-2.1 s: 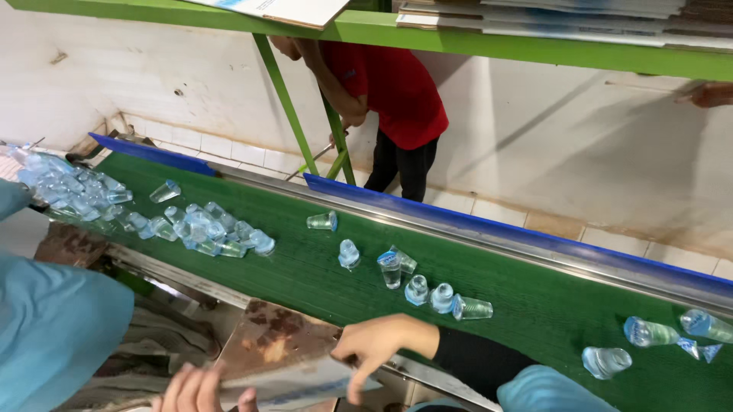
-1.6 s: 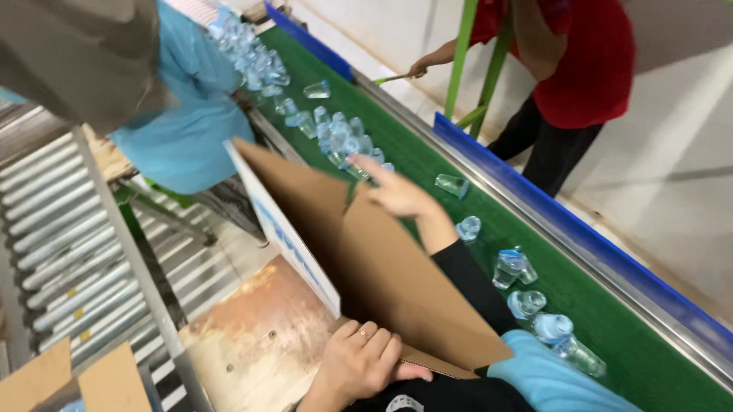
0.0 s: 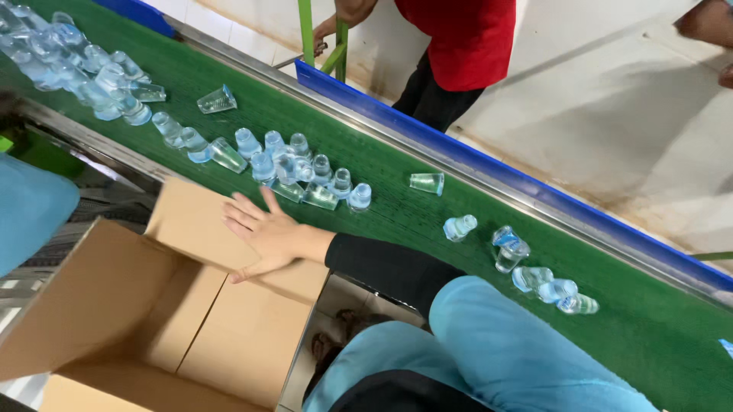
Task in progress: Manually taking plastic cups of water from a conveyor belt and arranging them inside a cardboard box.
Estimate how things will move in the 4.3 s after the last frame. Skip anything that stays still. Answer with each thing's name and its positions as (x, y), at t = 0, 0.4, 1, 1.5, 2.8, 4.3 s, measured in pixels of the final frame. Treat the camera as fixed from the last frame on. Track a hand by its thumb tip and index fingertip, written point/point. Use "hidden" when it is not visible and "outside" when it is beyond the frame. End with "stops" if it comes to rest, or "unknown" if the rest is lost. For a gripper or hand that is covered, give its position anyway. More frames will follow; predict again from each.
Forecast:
cardboard box: (172, 309) (181, 318) (112, 351) stops
bunch of water cups: (346, 190) (346, 190) (346, 190) (379, 255) (116, 336) (116, 336)
bunch of water cups: hidden hidden hidden (455, 252) (189, 315) (189, 315)
bunch of water cups: hidden hidden hidden hidden (349, 251) (187, 371)
bunch of water cups: hidden hidden hidden hidden (383, 251) (229, 351)
right hand: (227, 291)/(215, 229) (270, 390)/(209, 357) (386, 256)/(388, 214) (447, 252)/(458, 237) (367, 253)/(357, 235) (246, 357)/(230, 354)

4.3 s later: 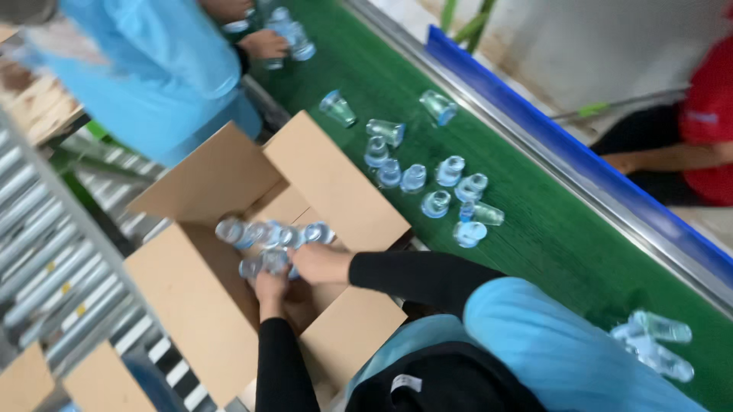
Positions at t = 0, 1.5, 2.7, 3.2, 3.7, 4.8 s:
bunch of water cups: (263, 267) (234, 239) hidden hidden hidden hidden
bunch of water cups: (295, 263) (289, 241) hidden hidden hidden hidden
bunch of water cups: hidden hidden (471, 239) (412, 183) (217, 198) hidden
bunch of water cups: hidden hidden (496, 301) (397, 245) (237, 154) hidden
bunch of water cups: hidden hidden (375, 120) (375, 120) hidden (468, 195)
left hand: (299, 261)/(274, 260) (275, 284)/(268, 261) (476, 259)/(460, 250) (428, 223)/(412, 189) (255, 209)/(218, 195) (452, 185)/(449, 198)
right hand: (306, 272)/(295, 265) (369, 150)/(365, 121) (479, 323)/(507, 306) (420, 249)/(425, 236) (262, 214)/(235, 138) (492, 279)/(518, 265)

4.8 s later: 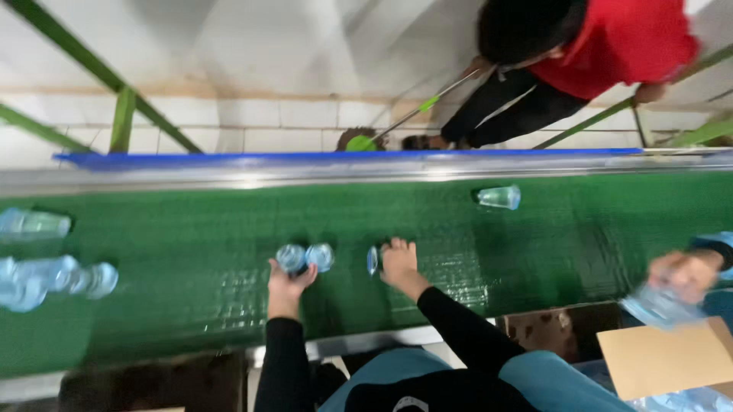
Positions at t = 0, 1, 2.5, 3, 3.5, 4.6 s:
sealed water cup: (380, 260) outside hidden hidden hidden hidden
bunch of water cups: hidden hidden (340, 245) (312, 233) outside hidden
bunch of water cups: hidden hidden hidden (215, 321) outside outside
right hand: (383, 285)/(387, 255) outside (351, 260)/(344, 234) (318, 230)/(310, 235) outside (275, 306)/(264, 285)

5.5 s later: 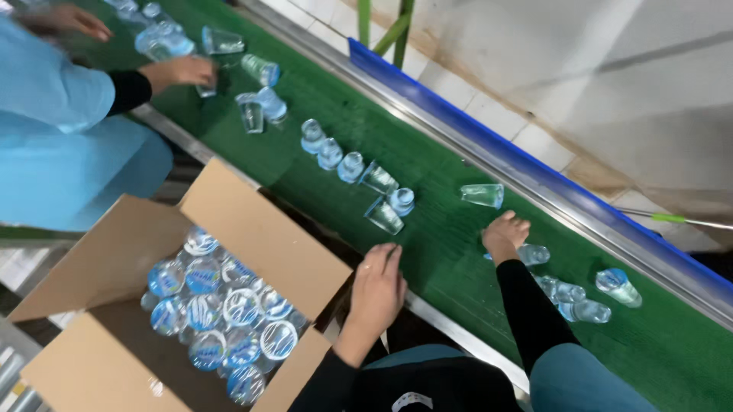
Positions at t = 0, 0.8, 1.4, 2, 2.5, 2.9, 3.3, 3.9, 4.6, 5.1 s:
bunch of water cups: (504, 250) (492, 254) (186, 281) (213, 268) (213, 268) hidden hidden hidden hidden hidden
bunch of water cups: (392, 209) (454, 226) (181, 331) (189, 313) (189, 313) hidden hidden hidden hidden hidden
bunch of water cups: hidden hidden hidden (478, 241) (504, 264) (468, 254) (246, 328) hidden hidden hidden
bunch of water cups: hidden hidden hidden hidden (419, 200) (430, 261) (226, 356) hidden hidden hidden
bunch of water cups: hidden hidden hidden hidden hidden (433, 223) (433, 223) (501, 247) (558, 237) (222, 269)
bunch of water cups: hidden hidden (276, 100) (276, 100) (276, 100) (276, 100) (276, 100) (276, 100) (431, 194) (284, 389)
left hand: (396, 273)/(396, 251) (449, 264)/(440, 236) (214, 325)/(189, 327) (404, 284)/(396, 260) (444, 212)/(425, 202) (447, 282)/(430, 270) (259, 360)/(238, 365) (447, 255)/(423, 227) (466, 216)/(455, 203) outside
right hand: (477, 235)/(514, 216) (490, 259)/(495, 224) (201, 285)/(175, 275) (465, 254)/(489, 220) (497, 269)/(505, 250) (473, 267)/(468, 240) (259, 336)/(234, 320) (481, 270)/(505, 259) (542, 242)/(544, 222) (258, 257)/(236, 220)

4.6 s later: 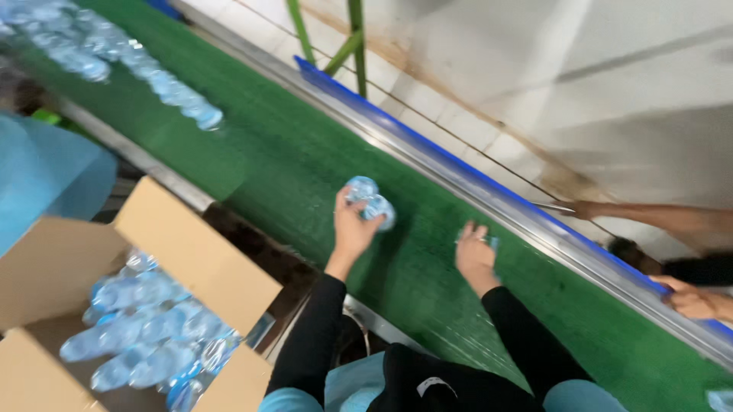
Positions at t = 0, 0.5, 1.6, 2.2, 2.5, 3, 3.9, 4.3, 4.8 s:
bunch of water cups: (479, 243) (86, 275) hidden hidden hidden hidden hidden hidden hidden
bunch of water cups: (370, 201) (192, 397) (226, 350) hidden hidden hidden hidden hidden hidden
bunch of water cups: hidden hidden hidden (319, 188) (322, 214) (311, 176) (40, 325) (10, 331) (37, 315)
bunch of water cups: hidden hidden hidden hidden hidden (386, 197) (137, 265) outside (128, 292)
left hand: (382, 223)/(372, 209) outside outside/(161, 382) (331, 222)/(323, 190) (328, 225)/(306, 216) (291, 175)/(315, 174) (111, 325)/(67, 340) (138, 325)/(46, 311) (118, 292)/(82, 278)
right hand: (471, 248)/(474, 229) (142, 263)/(115, 227) (222, 333)/(238, 283) (411, 287)/(424, 270) (380, 237)/(372, 224) (386, 202)/(383, 175) (144, 327)/(148, 278) outside/(2, 232) (177, 270)/(162, 253)

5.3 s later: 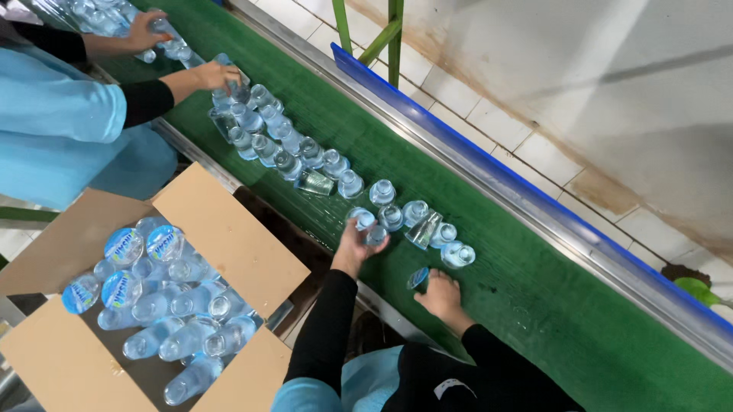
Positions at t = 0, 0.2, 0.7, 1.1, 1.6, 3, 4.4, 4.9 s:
bunch of water cups: (366, 225) (362, 219) (99, 369) (129, 353) (138, 307) hidden hidden hidden
bunch of water cups: (419, 279) (398, 293) (333, 309) (205, 339) (172, 308) hidden hidden hidden
bunch of water cups: hidden hidden hidden hidden hidden (48, 410) (121, 377) (138, 291)
bunch of water cups: hidden hidden hidden hidden hidden (362, 305) (183, 313) (196, 301)
left hand: (357, 215)/(376, 226) (363, 230)/(371, 230) (169, 355)/(116, 357) (174, 368)/(156, 356) (126, 324)/(131, 315) (221, 346)/(194, 320) (195, 354)/(197, 325) unknown
right hand: (412, 300)/(431, 281) (402, 311)/(409, 283) (356, 347)/(338, 293) (248, 362)/(247, 327) (191, 320)/(192, 306) (364, 334)/(367, 306) (184, 299)/(173, 296) (185, 359)/(162, 322)

